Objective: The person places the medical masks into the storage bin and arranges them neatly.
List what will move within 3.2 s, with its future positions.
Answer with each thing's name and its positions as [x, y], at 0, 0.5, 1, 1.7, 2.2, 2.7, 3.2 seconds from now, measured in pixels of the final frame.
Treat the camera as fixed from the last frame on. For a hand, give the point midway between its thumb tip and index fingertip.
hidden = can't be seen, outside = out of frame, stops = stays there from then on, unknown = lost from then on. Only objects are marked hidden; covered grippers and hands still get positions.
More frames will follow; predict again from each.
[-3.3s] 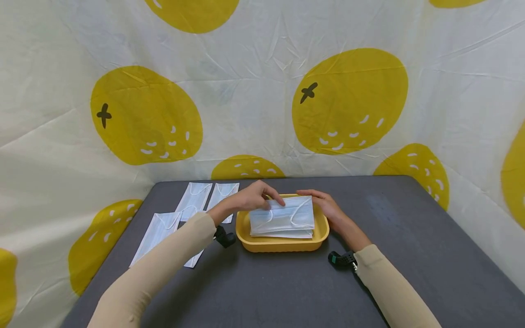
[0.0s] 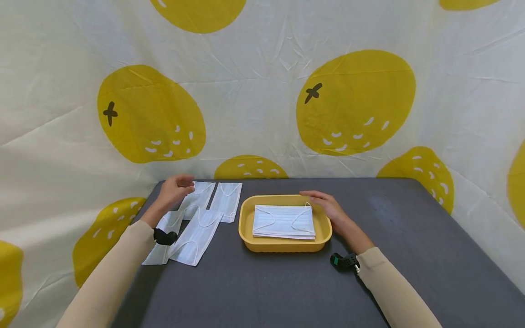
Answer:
light blue medical mask: [197, 200] [197, 200] [197, 199] [198, 197] [197, 195] [196, 181] [201, 166]

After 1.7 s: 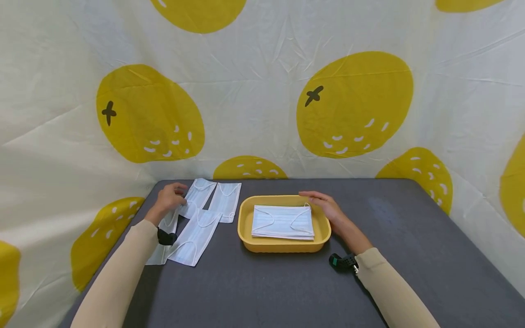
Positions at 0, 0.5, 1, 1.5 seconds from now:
light blue medical mask: [197, 198] [196, 196] [195, 182] [200, 167]
left hand: [190, 196] [191, 200] [188, 188] [191, 176]

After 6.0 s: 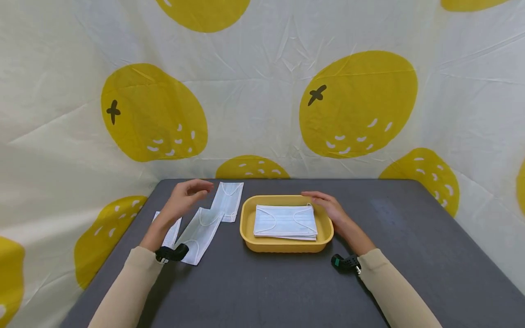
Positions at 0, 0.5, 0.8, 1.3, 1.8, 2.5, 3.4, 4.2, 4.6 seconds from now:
light blue medical mask: [167, 234] [167, 234] [167, 234] [167, 234] [159, 235] [156, 226] [163, 212] [179, 207] [189, 202]
left hand: [214, 190] [173, 196] [166, 204] [165, 216] [167, 219] [165, 212] [168, 193] [186, 186] [195, 182]

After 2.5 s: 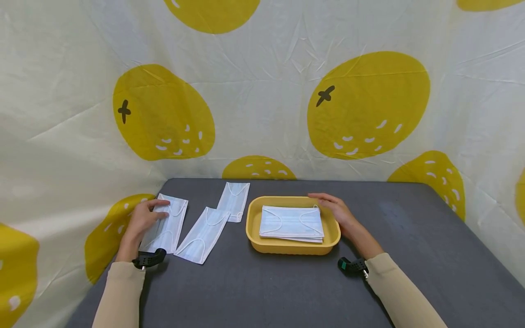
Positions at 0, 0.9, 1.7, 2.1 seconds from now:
light blue medical mask: [164, 223] [172, 210] [188, 205] [198, 200]
left hand: [172, 210] [175, 192] [193, 184] [202, 181]

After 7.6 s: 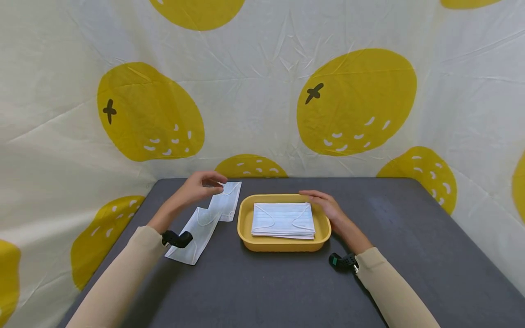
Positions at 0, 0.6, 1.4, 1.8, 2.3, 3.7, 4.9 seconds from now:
light blue medical mask: [194, 235] [194, 235] [194, 235] [194, 234] [191, 232] [193, 219] [244, 197]

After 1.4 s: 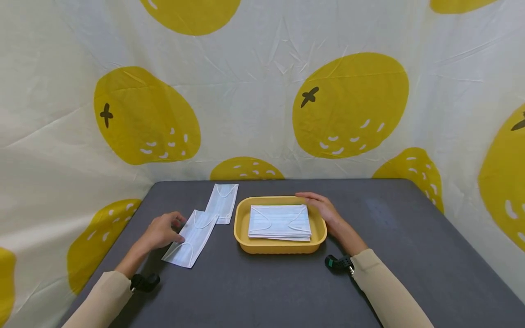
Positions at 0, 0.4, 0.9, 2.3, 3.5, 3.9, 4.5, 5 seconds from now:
light blue medical mask: [190, 239] [190, 238] [188, 235] [189, 222] [240, 200] [263, 200] [278, 211] [281, 218]
left hand: [189, 234] [189, 235] [187, 230] [194, 218] [244, 194] [266, 195] [283, 206] [286, 212]

